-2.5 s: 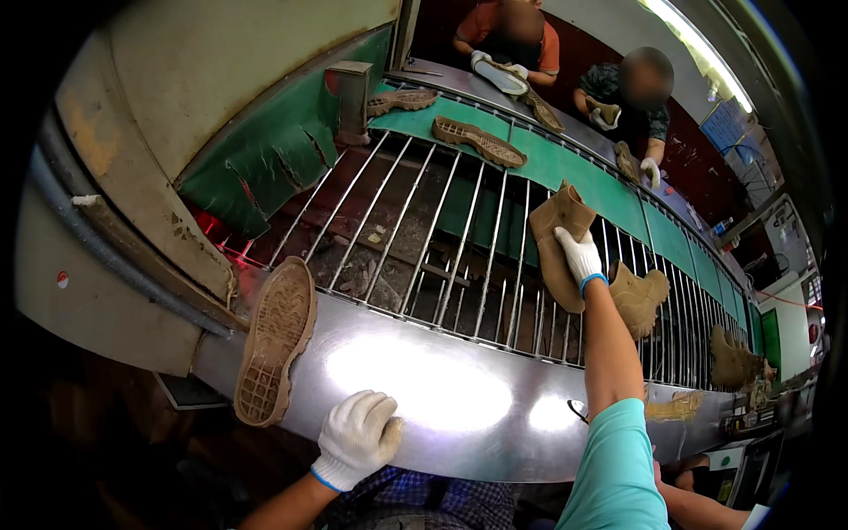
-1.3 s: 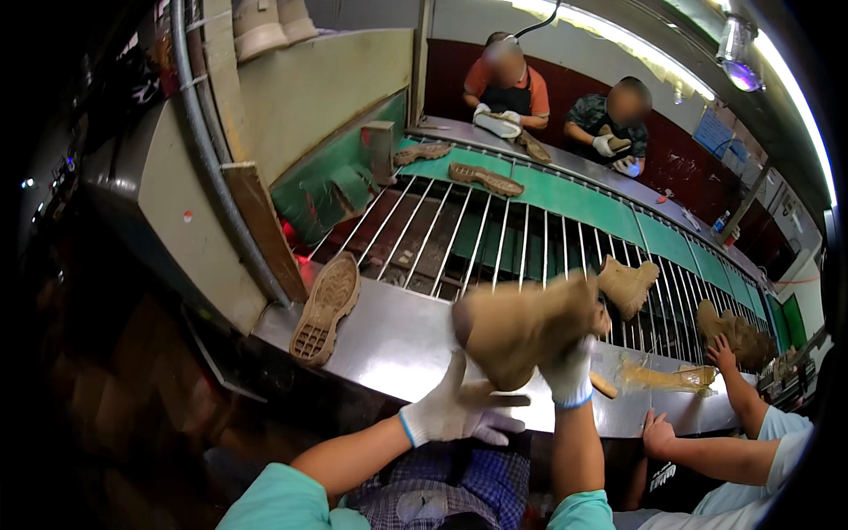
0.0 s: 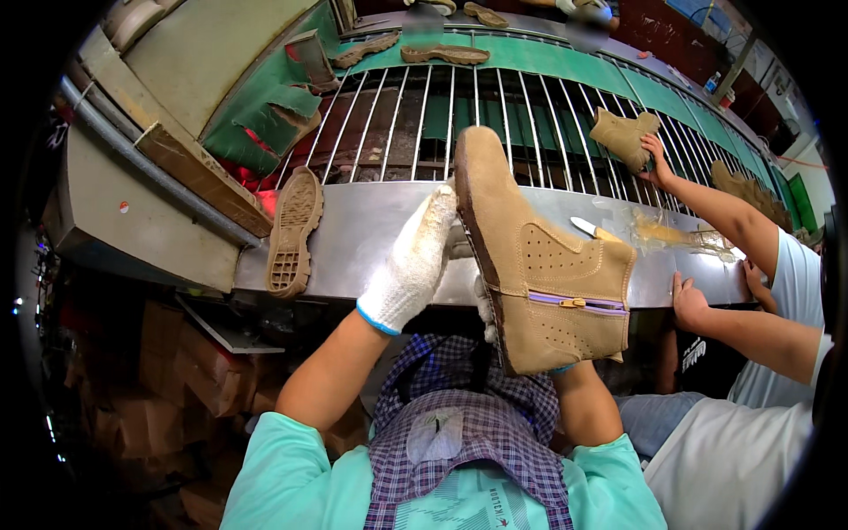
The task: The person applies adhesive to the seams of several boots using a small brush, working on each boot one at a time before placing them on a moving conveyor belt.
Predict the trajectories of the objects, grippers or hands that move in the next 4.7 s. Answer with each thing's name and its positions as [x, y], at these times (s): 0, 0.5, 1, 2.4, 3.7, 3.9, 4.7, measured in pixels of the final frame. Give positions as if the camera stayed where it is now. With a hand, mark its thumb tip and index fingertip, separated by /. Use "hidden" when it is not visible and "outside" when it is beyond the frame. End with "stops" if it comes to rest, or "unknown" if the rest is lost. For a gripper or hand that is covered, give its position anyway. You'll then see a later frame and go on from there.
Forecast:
tan suede ankle boot with zipper: [537, 265] [509, 344] [515, 348] [542, 389] [525, 396] [532, 366] [480, 375]
brown rubber boot sole: [294, 232] [294, 258] [359, 266] [508, 345] [491, 349] [528, 290] [476, 291]
left hand: [447, 195]/[476, 188] [345, 188]/[338, 159] [354, 196]/[365, 199] [507, 326]/[523, 276] [514, 390]/[530, 316] [543, 337]/[554, 256] [462, 346]/[455, 297]
right hand: [552, 266]/[497, 266] [545, 317]/[508, 309] [545, 315]/[509, 310] [572, 351]/[529, 342] [549, 365]/[514, 359] [564, 338]/[527, 323] [492, 320]/[499, 269]

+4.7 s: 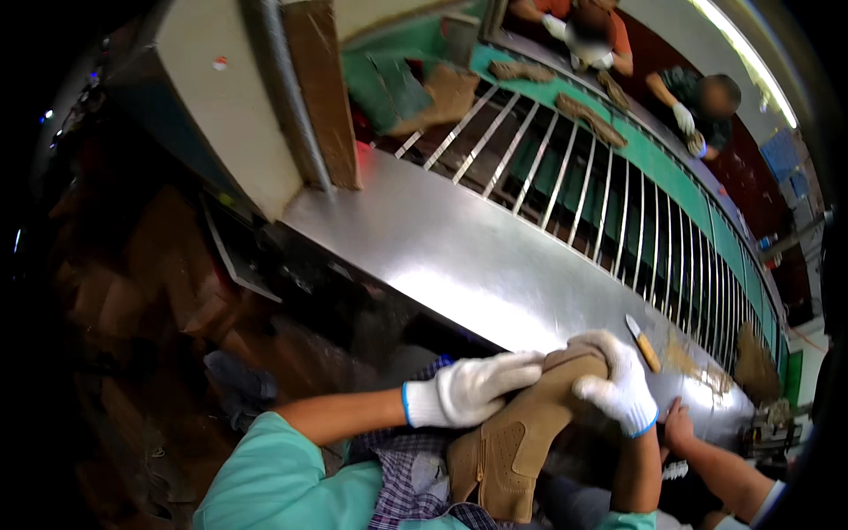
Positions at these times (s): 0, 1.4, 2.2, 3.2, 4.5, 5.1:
tan suede ankle boot with zipper: [523, 431] [530, 437] [483, 420] [498, 413] [481, 428] [526, 424]
brown rubber boot sole: [563, 355] [559, 379] [534, 368] [546, 371] [538, 346] [571, 327]
left hand: [509, 396]/[529, 350] [524, 432]/[547, 353] [508, 367]/[536, 292] [518, 374]/[537, 323] [535, 314]/[538, 305] [538, 293]/[553, 272]
right hand: [570, 388]/[578, 341] [570, 414]/[598, 342] [513, 398]/[556, 329] [554, 398]/[565, 365] [505, 389]/[557, 336] [539, 382]/[603, 301]

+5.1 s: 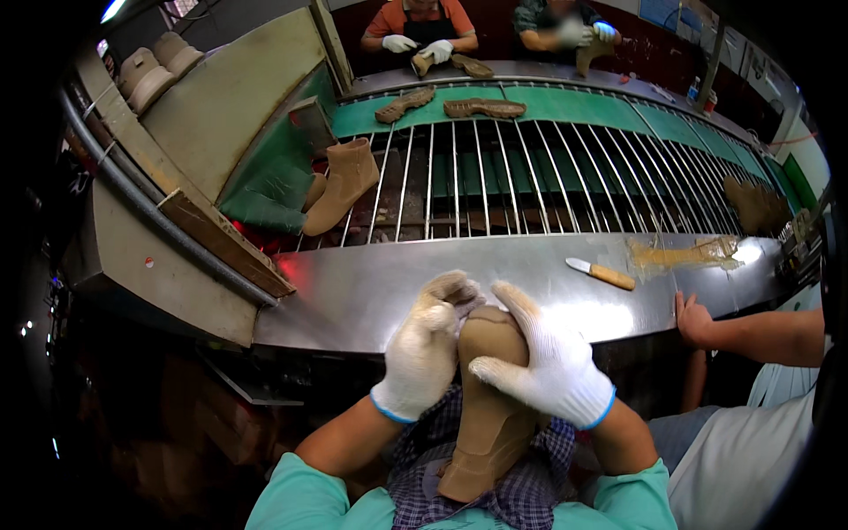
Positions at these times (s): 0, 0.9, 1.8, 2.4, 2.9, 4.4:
tan suede ankle boot with zipper: [493, 404] [456, 302] [510, 309] [554, 324] [469, 276] [446, 304]
brown rubber boot sole: [490, 315] [524, 276] [535, 294] [577, 314] [484, 296] [443, 264]
small knife with wooden handle: [600, 273] [600, 273] hidden hidden hidden [451, 307]
left hand: [446, 307]/[464, 280] [466, 357]/[444, 260] [512, 362]/[477, 269] [534, 365]/[506, 289] [507, 271]/[458, 213] [436, 328]/[394, 281]
right hand: [478, 370]/[507, 282] [538, 320]/[498, 229] [552, 301]/[549, 270] [581, 298]/[564, 283] [519, 222]/[511, 197] [447, 319]/[466, 303]

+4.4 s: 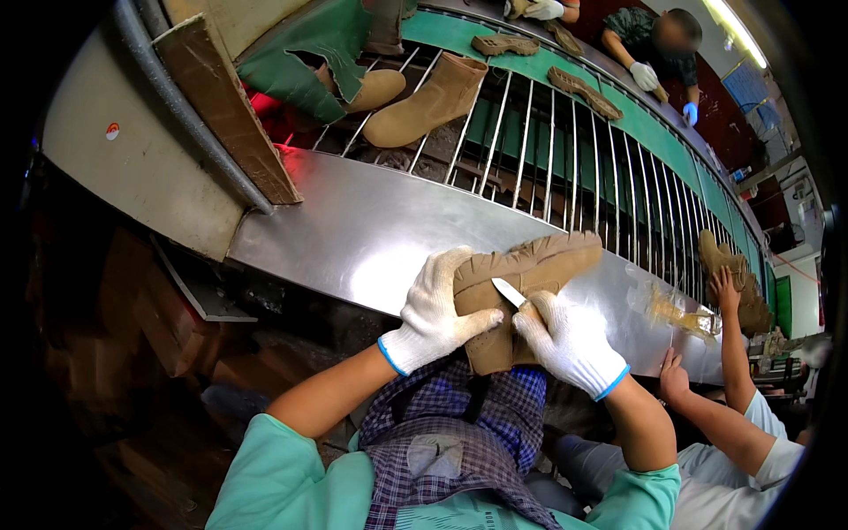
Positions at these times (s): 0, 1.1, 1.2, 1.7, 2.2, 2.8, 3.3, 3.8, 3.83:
tan suede ankle boot with zipper: [517, 298] [527, 287] [527, 288] [517, 285] [517, 283] [512, 279] [498, 278] [518, 279] [520, 281]
brown rubber boot sole: [530, 254] [542, 239] [542, 239] [537, 235] [534, 234] [523, 234] [508, 232] [539, 230] [556, 227]
small knife with wooden handle: [519, 302] [560, 287] [568, 278] [558, 266] [564, 268] [551, 280] [529, 279] [588, 293] [583, 294]
left hand: [493, 317]/[465, 248] [497, 298]/[509, 238] [508, 292]/[523, 229] [506, 285]/[518, 230] [505, 281]/[519, 224] [493, 284]/[495, 219] [482, 291]/[471, 226] [529, 274]/[543, 205] [541, 271]/[556, 206]
right hand: [520, 319]/[537, 305] [558, 308]/[577, 302] [566, 296]/[585, 290] [554, 272]/[556, 270] [560, 281]/[573, 280] [547, 291]/[561, 282] [521, 292]/[540, 282] [578, 290]/[594, 278] [571, 292]/[588, 279]

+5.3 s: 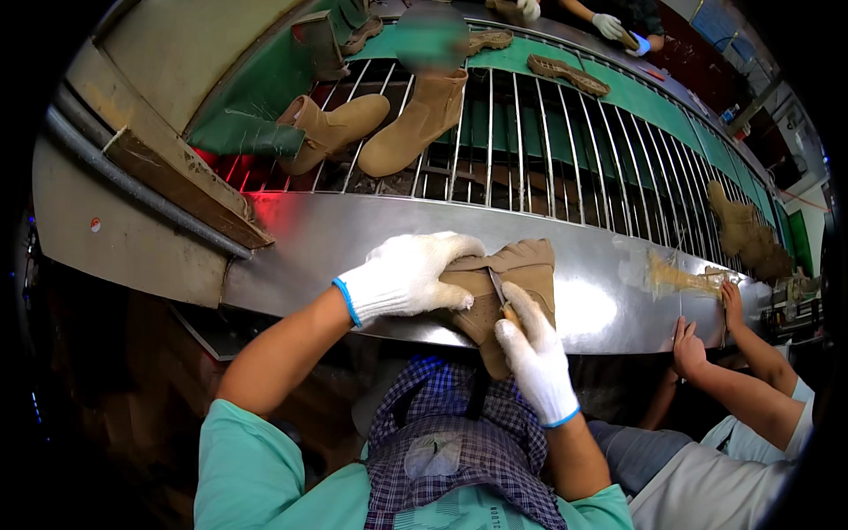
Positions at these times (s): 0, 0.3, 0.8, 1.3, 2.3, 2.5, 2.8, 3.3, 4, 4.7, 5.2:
tan suede ankle boot with zipper: [493, 305] [492, 305] [497, 314] [490, 301] [477, 304] [487, 314] [481, 315] [479, 313] [465, 310] [462, 308] [476, 311]
brown rubber boot sole: [497, 257] [498, 255] [507, 263] [491, 256] [497, 250] [517, 249] [514, 247] [510, 259] [495, 270] [443, 244] [500, 267]
small knife with wooden handle: [505, 303] [504, 301] [489, 297] [513, 313] [562, 284] [563, 283] [568, 287] [563, 299] [589, 300] [571, 299] [571, 299]
left hand: [464, 302]/[472, 248] [467, 300]/[480, 255] [467, 301]/[482, 264] [464, 301]/[472, 240] [488, 273]/[495, 227] [515, 295]/[526, 218] [507, 295]/[522, 222] [509, 299]/[529, 236] [487, 273]/[500, 243] [420, 338]/[364, 204] [490, 355]/[485, 207]
right hand: [502, 325]/[508, 287] [510, 326]/[513, 290] [518, 322]/[507, 283] [512, 347]/[502, 297] [542, 295]/[539, 264] [540, 297]/[544, 280] [534, 302]/[545, 298] [542, 304]/[533, 306] [569, 300]/[581, 291] [528, 285]/[499, 274] [510, 364]/[550, 228]

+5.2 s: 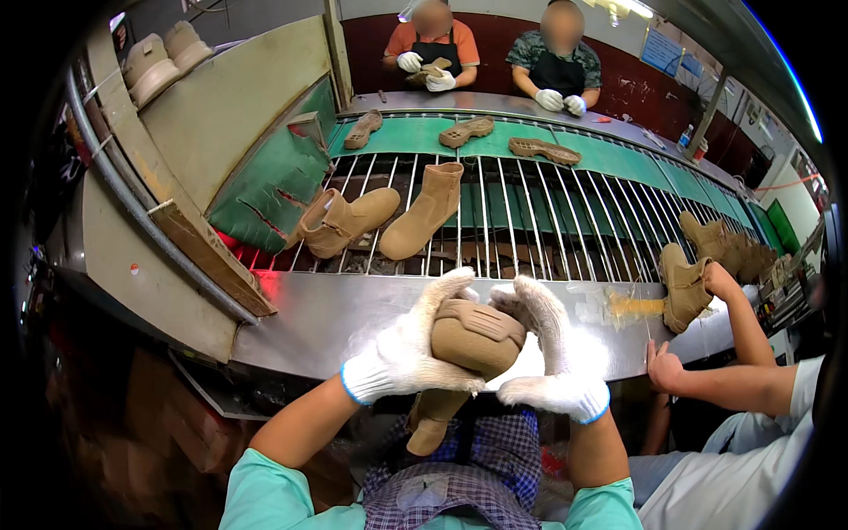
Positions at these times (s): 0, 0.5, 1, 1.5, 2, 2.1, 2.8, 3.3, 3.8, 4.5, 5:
tan suede ankle boot with zipper: [464, 360] [501, 348] [486, 360] [461, 333] [535, 338] [573, 295] [535, 200] [519, 196] stops
brown rubber boot sole: [480, 322] [515, 300] [493, 332] [470, 296] [508, 379] [534, 337] [544, 225] [534, 200] stops
left hand: [476, 389]/[463, 275] [530, 368]/[498, 286] [501, 377]/[494, 298] [479, 342]/[455, 278] [428, 335]/[408, 302] [399, 332]/[383, 304] [375, 327]/[367, 309] [365, 323]/[358, 304] [371, 326]/[362, 305] [375, 324]/[367, 305] [379, 321]/[372, 302]
right hand: [490, 389]/[512, 285] [518, 352]/[549, 281] [492, 379]/[510, 310] [477, 360]/[497, 294] [547, 330]/[522, 321] [588, 291]/[564, 280] [572, 191]/[565, 205] [405, 321]/[411, 319] [423, 302]/[458, 268] [453, 263]/[459, 251] [392, 381]/[382, 376]

